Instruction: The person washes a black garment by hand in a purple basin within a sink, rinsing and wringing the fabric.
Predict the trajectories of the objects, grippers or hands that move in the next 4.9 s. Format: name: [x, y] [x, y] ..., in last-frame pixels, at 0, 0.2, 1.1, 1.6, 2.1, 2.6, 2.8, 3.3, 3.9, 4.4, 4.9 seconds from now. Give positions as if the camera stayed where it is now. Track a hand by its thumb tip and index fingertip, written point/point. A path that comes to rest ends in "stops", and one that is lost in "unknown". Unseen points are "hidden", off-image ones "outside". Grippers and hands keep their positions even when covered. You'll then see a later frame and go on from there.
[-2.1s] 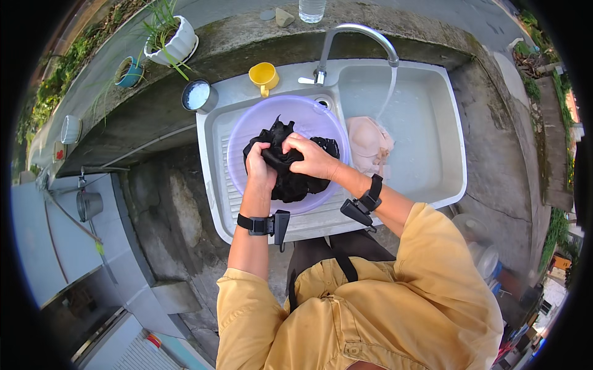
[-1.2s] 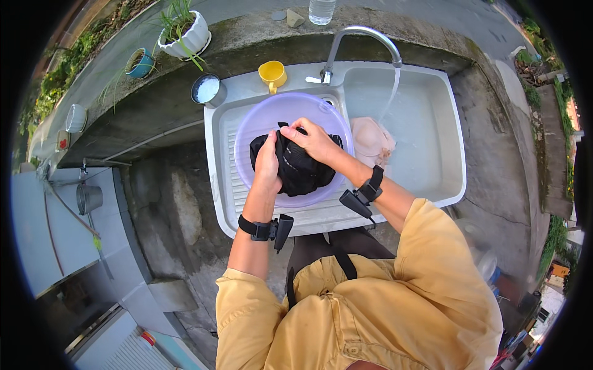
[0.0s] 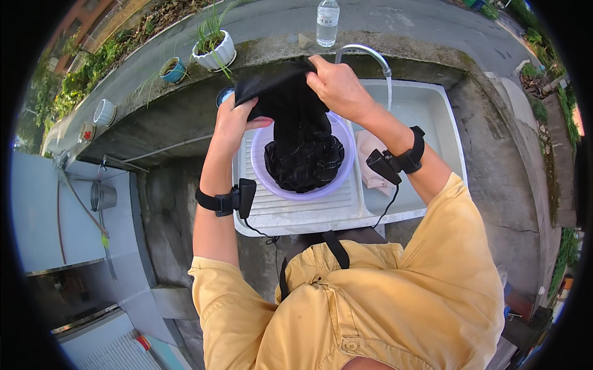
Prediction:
black garment: [296, 129] [301, 114] [304, 154] [297, 157] [301, 156] [300, 153] [301, 153] [306, 159] [307, 149] [299, 157] [310, 140]
left hand: [255, 97]/[259, 91] [260, 65]/[270, 54] [307, 148]/[319, 150] [322, 166]/[318, 151] [291, 136]/[302, 134] [310, 139]/[304, 129] [291, 140]/[301, 150] [290, 137]/[297, 136] [295, 155]/[297, 158] [271, 134]/[281, 132] [304, 145]/[312, 144]
right hand: [305, 82]/[308, 72] [311, 45]/[304, 29] [316, 139]/[323, 146] [306, 143]/[320, 135] [300, 130]/[307, 134] [297, 131]/[305, 113] [303, 163]/[302, 152] [302, 141]/[304, 131] [296, 175]/[295, 169] [303, 133]/[292, 122] [292, 165]/[295, 159]

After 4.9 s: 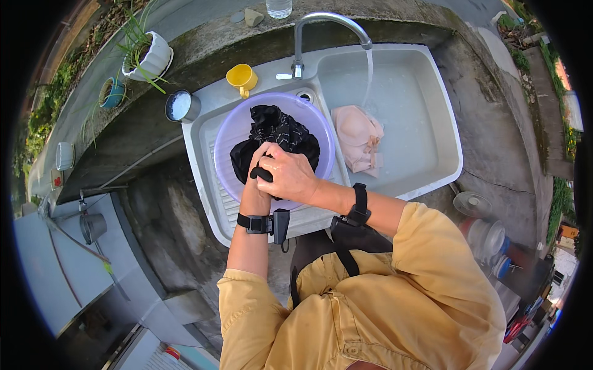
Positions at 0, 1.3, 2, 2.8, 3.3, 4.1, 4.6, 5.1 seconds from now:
black garment: [278, 141] [273, 150] [275, 150] [276, 157] [279, 160] [276, 162] [276, 146] [281, 154]
left hand: [272, 148]/[282, 142] [253, 141]/[263, 141] [266, 148]/[274, 149] [258, 145]/[258, 135] [249, 133]/[258, 133] [259, 140]/[262, 132] [246, 141]/[267, 144] [275, 143]/[282, 143]
right hand: [262, 178]/[264, 170] [257, 149]/[266, 150] [271, 166]/[278, 161] [276, 127]/[272, 119] [257, 145]/[264, 143] [262, 155]/[270, 123] [252, 187]/[253, 169] [285, 137]/[293, 128]

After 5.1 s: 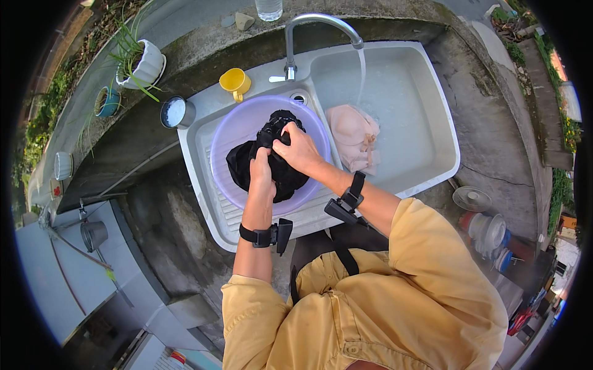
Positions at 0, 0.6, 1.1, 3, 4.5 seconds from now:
black garment: [274, 159] [262, 159] [270, 164] [273, 162] [265, 156]
left hand: [267, 148]/[274, 147] [239, 158]/[245, 164] [252, 148]/[245, 138] [238, 152]/[246, 163] [231, 128]/[242, 144]
right hand: [276, 142]/[285, 132] [241, 182]/[243, 173] [247, 144]/[258, 112] [276, 122]/[292, 125] [263, 115]/[278, 122]

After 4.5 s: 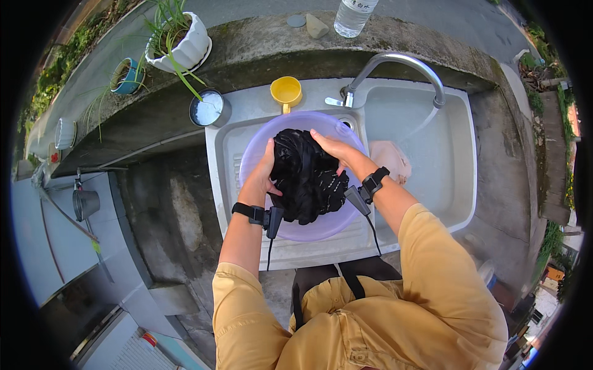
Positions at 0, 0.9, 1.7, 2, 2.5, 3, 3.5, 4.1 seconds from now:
black garment: [304, 176] [308, 180] [327, 209] [323, 185] [315, 185] [313, 193] [315, 184] [313, 190]
purple plastic basin: [304, 176] [304, 176] [316, 202] [319, 194] [314, 193] [311, 192] [316, 192] [316, 192]
left hand: [275, 138]/[279, 155] [305, 200]/[297, 172] [316, 176]/[311, 182] [319, 194]/[291, 169] [313, 201]/[301, 185] [286, 172]/[289, 177] [310, 226]/[301, 192] [300, 219]/[298, 192]
right hand: [313, 134]/[323, 142] [321, 194]/[318, 166] [322, 184]/[330, 173] [323, 205]/[329, 162] [330, 202]/[327, 183] [305, 172]/[305, 162] [335, 221]/[318, 193] [340, 211]/[328, 194]

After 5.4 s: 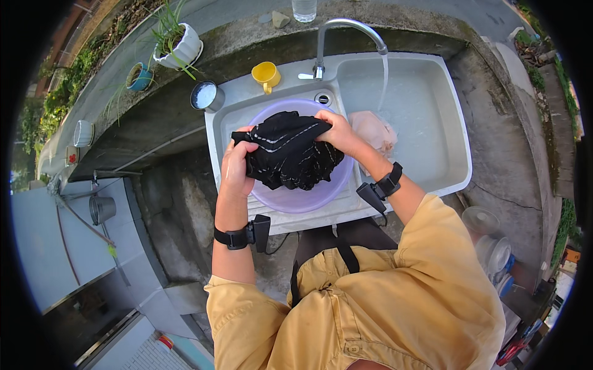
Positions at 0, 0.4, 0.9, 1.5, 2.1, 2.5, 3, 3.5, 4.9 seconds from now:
black garment: [291, 150] [301, 148] [295, 157] [290, 159] [292, 152] [292, 153] [288, 144] [293, 150] [263, 152]
left hand: [258, 149]/[263, 128] [280, 145]/[293, 146] [281, 152]/[270, 151] [273, 160]/[264, 132] [284, 187]/[279, 181] [274, 150]/[274, 142] [256, 140]/[259, 132] [266, 142]/[280, 142] [158, 109]/[175, 90]
right hand: [312, 140]/[308, 129] [282, 146]/[288, 149] [324, 174]/[308, 166] [287, 143]/[286, 135] [301, 86]/[302, 85] [305, 140]/[286, 134] [311, 107]/[302, 95] [266, 145]/[279, 145] [299, 125]/[295, 102]

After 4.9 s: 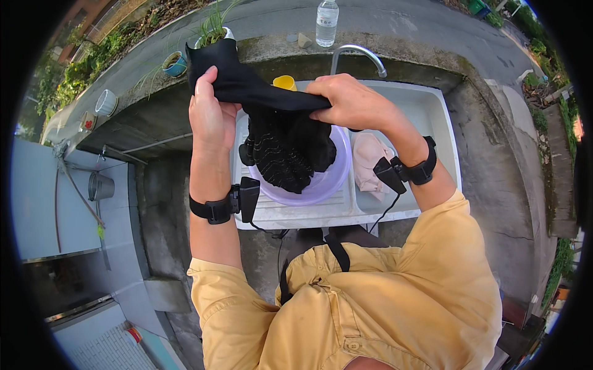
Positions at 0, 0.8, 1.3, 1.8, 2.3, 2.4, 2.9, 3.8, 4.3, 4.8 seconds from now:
black garment: [282, 126] [283, 153] [277, 153] [293, 150] [297, 153] [288, 158] [283, 151] [289, 145] [295, 152] [292, 142]
left hand: [212, 74]/[227, 65] [279, 127]/[294, 129] [293, 151]/[312, 156] [306, 149]/[312, 152] [283, 155]/[297, 158] [290, 153]/[302, 152] [302, 147]/[305, 147] [304, 136]/[305, 134] [297, 148]/[305, 153] [262, 125]/[263, 114]
right hand: [312, 111]/[312, 96] [287, 138]/[289, 131] [287, 164]/[301, 161] [312, 138]/[316, 127] [299, 177]/[296, 170] [293, 171]/[298, 167] [293, 148]/[294, 121] [307, 134]/[297, 116] [302, 165]/[303, 156] [297, 121]/[289, 107]

